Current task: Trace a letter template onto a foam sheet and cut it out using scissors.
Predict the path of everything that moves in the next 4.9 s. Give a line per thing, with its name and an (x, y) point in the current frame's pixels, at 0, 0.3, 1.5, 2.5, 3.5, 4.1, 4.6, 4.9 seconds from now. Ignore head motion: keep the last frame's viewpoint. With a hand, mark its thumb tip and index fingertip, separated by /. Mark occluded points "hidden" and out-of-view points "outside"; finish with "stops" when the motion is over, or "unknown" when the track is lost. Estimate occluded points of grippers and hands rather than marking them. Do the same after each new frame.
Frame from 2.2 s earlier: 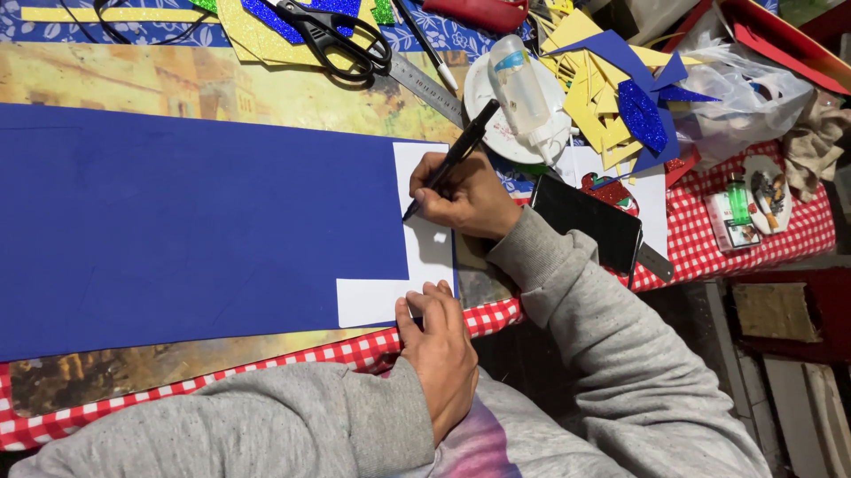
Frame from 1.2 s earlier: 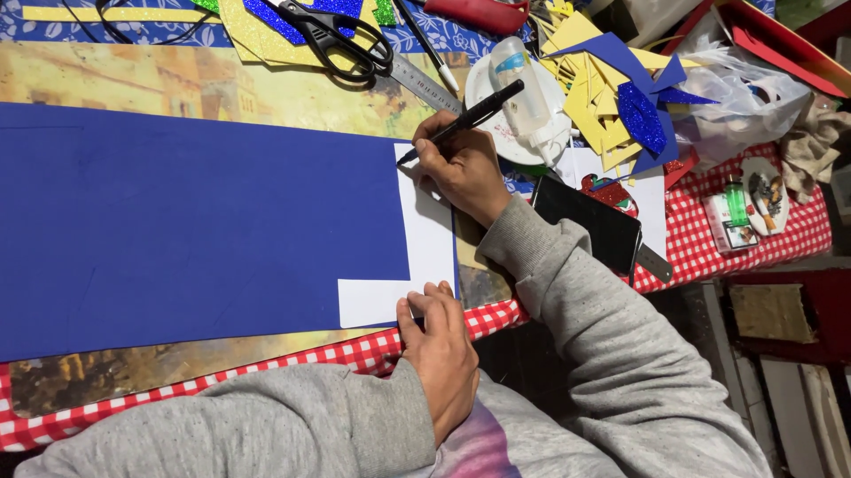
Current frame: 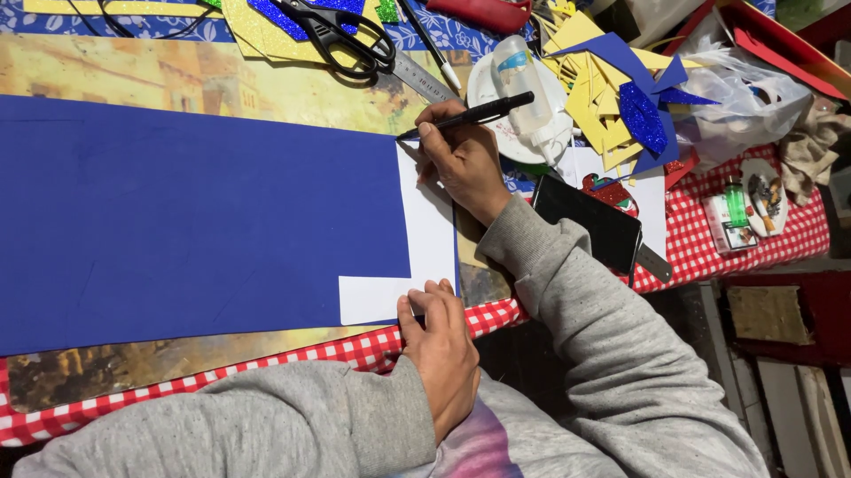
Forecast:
black pen: (465, 117) (480, 200) (440, 264) (421, 277) (485, 270) (388, 271) (380, 264) (379, 266)
white L-shaped paper template: (431, 247) (430, 248) (421, 213) (422, 220) (421, 245) (415, 218) (425, 236) (424, 237)
small black pen cap: (521, 100) (519, 131) (511, 256) (484, 275) (544, 261) (439, 248) (414, 213) (411, 215)
left hand: (448, 353)/(440, 299) (460, 357)/(438, 292) (422, 379)/(395, 334) (421, 387)/(391, 335) (424, 388)/(409, 298) (433, 396)/(398, 364) (434, 393)/(395, 350) (431, 389)/(396, 356)
right hand: (423, 128)/(419, 128) (463, 144)/(452, 122) (392, 267)/(381, 267) (372, 286)/(369, 272) (433, 278)/(434, 272) (355, 298)/(344, 282) (350, 307)/(347, 302) (349, 309)/(346, 304)

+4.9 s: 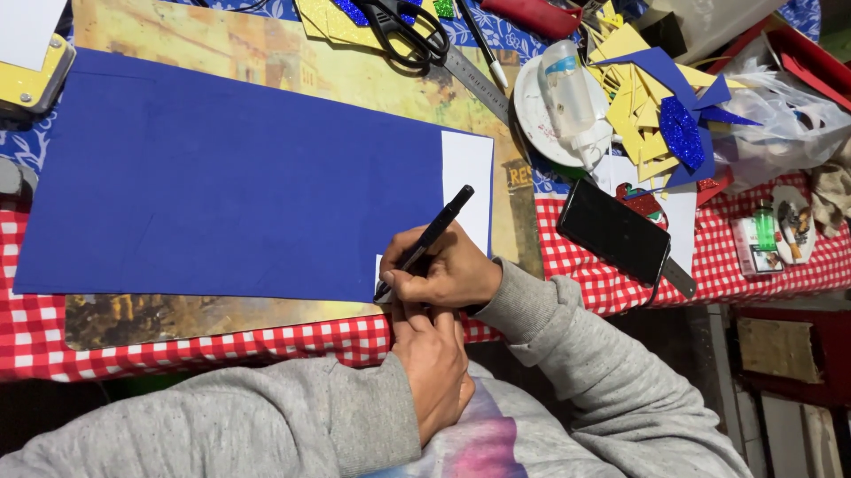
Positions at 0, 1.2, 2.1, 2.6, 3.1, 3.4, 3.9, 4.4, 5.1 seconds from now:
black pen: (425, 242) (503, 194) (618, 332) (651, 338) (560, 227) (446, 149) (453, 163) (452, 193) (577, 285)
white L-shaped paper template: (472, 219) (458, 251) (479, 264) (391, 200) (278, 157) (268, 159) stops
small black pen cap: (464, 195) (577, 176) (644, 404) (597, 356) (540, 299) (390, 228) hidden hidden (408, 266)
left hand: (458, 371)/(427, 335) (455, 363)/(443, 296) (421, 303)/(430, 292) (327, 250)/(340, 173) (211, 246)/(221, 185) (405, 270)/(401, 210) (416, 240)/(411, 285) (403, 259)/(400, 310) (410, 278)/(431, 271)
right hand: (392, 280)/(389, 276) (450, 202)/(446, 206) (588, 300)/(584, 289) (626, 301)/(617, 285) (549, 199)/(569, 154) (452, 153)/(456, 68) (413, 128)/(450, 141) (434, 145)/(460, 156) (535, 286)/(499, 269)

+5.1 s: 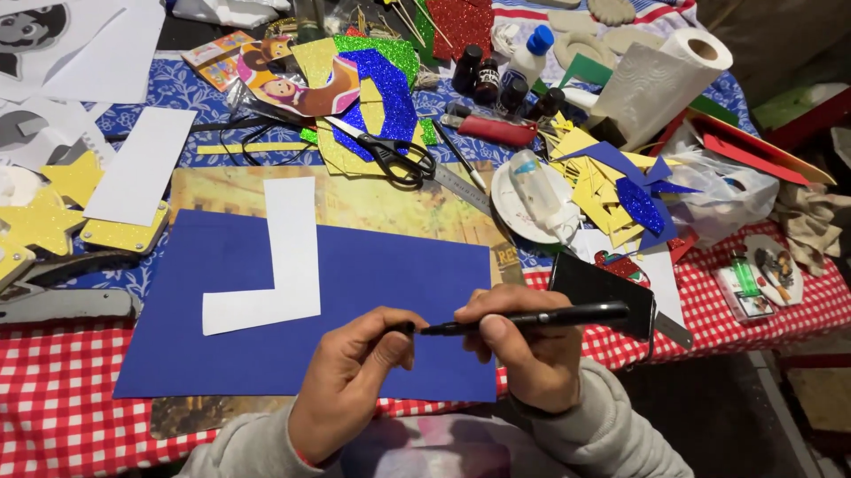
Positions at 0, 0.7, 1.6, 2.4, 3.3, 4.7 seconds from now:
black pen: (525, 320) (470, 291) (446, 133) (460, 152) (460, 152) hidden
white L-shaped paper template: (295, 260) (295, 260) (283, 253) (250, 210) (269, 135) hidden
large blue foam sheet: (319, 316) (319, 316) (319, 316) (319, 316) (319, 316) (312, 198)
black-handled scissors: (380, 150) (380, 150) (380, 150) (496, 224) (543, 303) (518, 350)
left hand: (404, 336)/(422, 330) (409, 338)/(401, 297) (285, 321)/(276, 273) (218, 227)/(231, 209) (239, 140)/(241, 112) (272, 114)/(284, 86)
right hand: (490, 324)/(465, 317) (453, 293)/(446, 297) (446, 175)/(465, 164) (533, 263)/(537, 231) (564, 348)/(566, 311) (506, 394)/(499, 353)

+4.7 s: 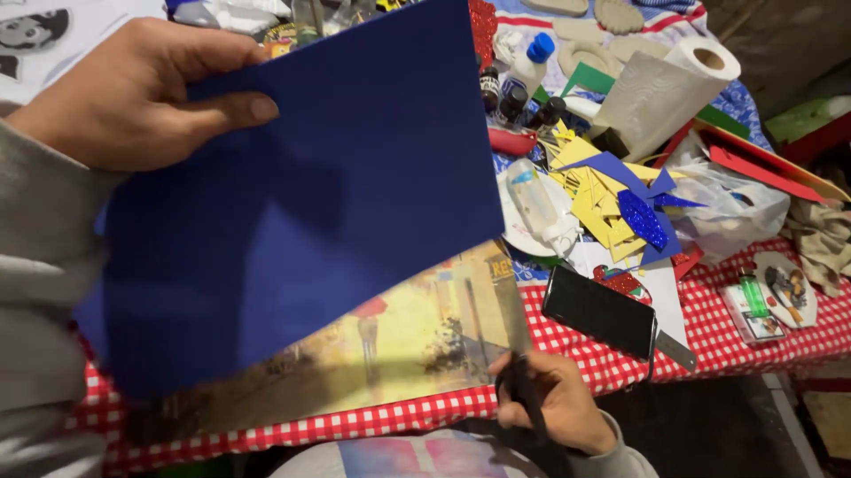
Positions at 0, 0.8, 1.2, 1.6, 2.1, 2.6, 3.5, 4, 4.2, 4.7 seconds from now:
large blue foam sheet: (306, 206) (307, 227) stops
black-handled scissors: (515, 365) (421, 365) (410, 367) stops
left hand: (266, 119)/(280, 91) (266, 133)/(269, 140) (281, 138)/(294, 145) (285, 141)/(275, 152) (285, 140)/(273, 151) (281, 136)/(269, 151) (279, 137)/(260, 152) (278, 140)/(265, 154) (278, 139)/(267, 152) (278, 137)/(272, 151)
right hand: (502, 410)/(495, 367) (431, 421)/(397, 379) (421, 419)/(397, 375) (415, 414)/(392, 377) (415, 417)/(393, 378) (416, 410)/(393, 375) (404, 421)/(402, 377) (398, 419)/(400, 383) (399, 416)/(401, 383) (399, 417)/(404, 392)

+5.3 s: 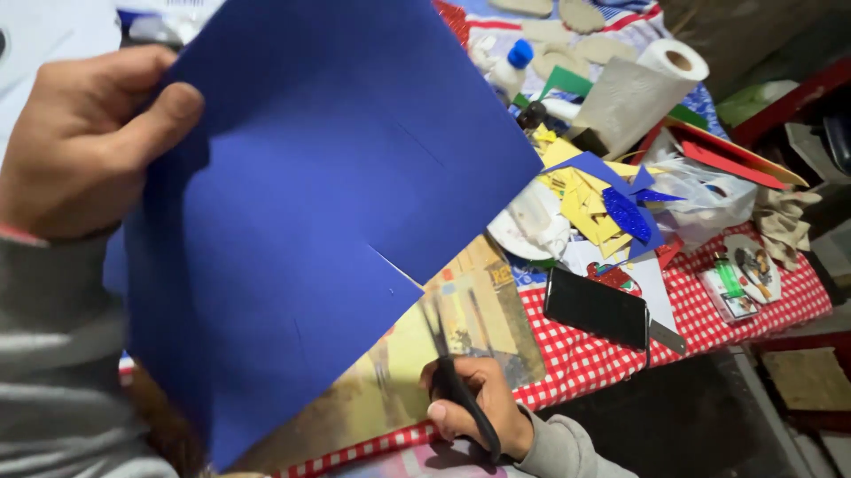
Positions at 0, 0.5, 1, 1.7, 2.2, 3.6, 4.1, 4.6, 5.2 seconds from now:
large blue foam sheet: (306, 219) (284, 173) (238, 217) (263, 248) (249, 236) (253, 246) (254, 244) (257, 248) (267, 253)
black-handled scissors: (445, 368) (441, 274) (400, 288) (406, 300) (409, 291) (411, 292) (410, 288) (417, 288) (424, 288)
left hand: (198, 98)/(216, 96) (120, 136)/(136, 140) (132, 223)/(128, 216) (197, 253)/(168, 237) (190, 255)/(156, 264) (197, 272)/(166, 290) (194, 272)/(169, 286) (204, 278)/(175, 280) (210, 279)/(186, 293)
right hand: (430, 414)/(423, 394) (409, 313)/(398, 285) (360, 318)/(352, 292) (376, 341)/(367, 310) (383, 331)/(372, 305) (379, 316)/(371, 296) (382, 312)/(373, 295) (384, 306)/(376, 286) (383, 311)/(384, 294)

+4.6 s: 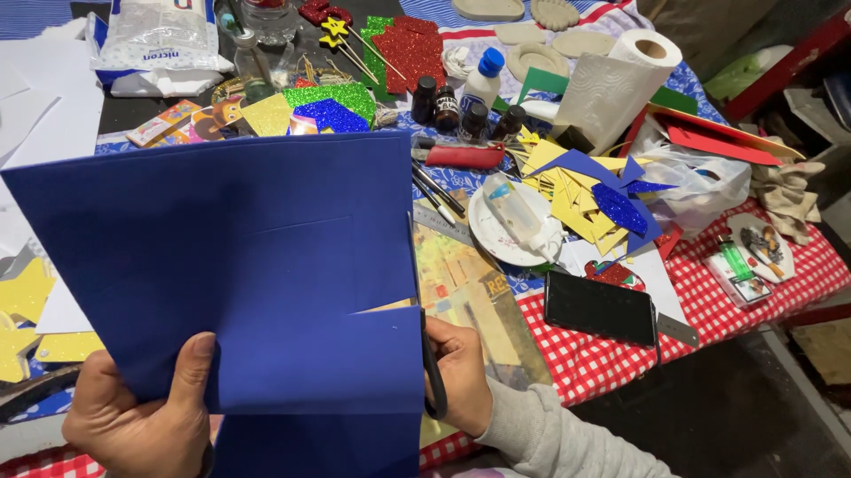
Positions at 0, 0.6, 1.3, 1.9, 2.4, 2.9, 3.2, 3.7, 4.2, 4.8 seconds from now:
large blue foam sheet: (255, 303) (267, 305) (290, 318) (305, 327) (278, 322) (184, 324) (208, 364) (227, 354) (237, 360) (234, 361)
black-handled scissors: (424, 325) (432, 324) (449, 318) (461, 325) (467, 288) (505, 375) (483, 398) (478, 398) stops
left hand: (203, 341)/(174, 347) (211, 340)/(187, 357) (228, 346)/(206, 363) (241, 350)/(216, 360) (209, 343)/(170, 336) (71, 247)/(36, 195) (150, 273)/(141, 251) (175, 267)/(168, 237) (190, 271)/(190, 237) (194, 278)/(198, 248)
right hand: (392, 348)/(382, 327) (391, 355)/(391, 335) (406, 339)/(404, 311) (411, 336)/(412, 317) (442, 322)/(439, 316) (534, 447)/(482, 383) (507, 469)/(460, 413) (504, 465)/(460, 416) (498, 462)/(459, 420) (490, 462)/(458, 418)

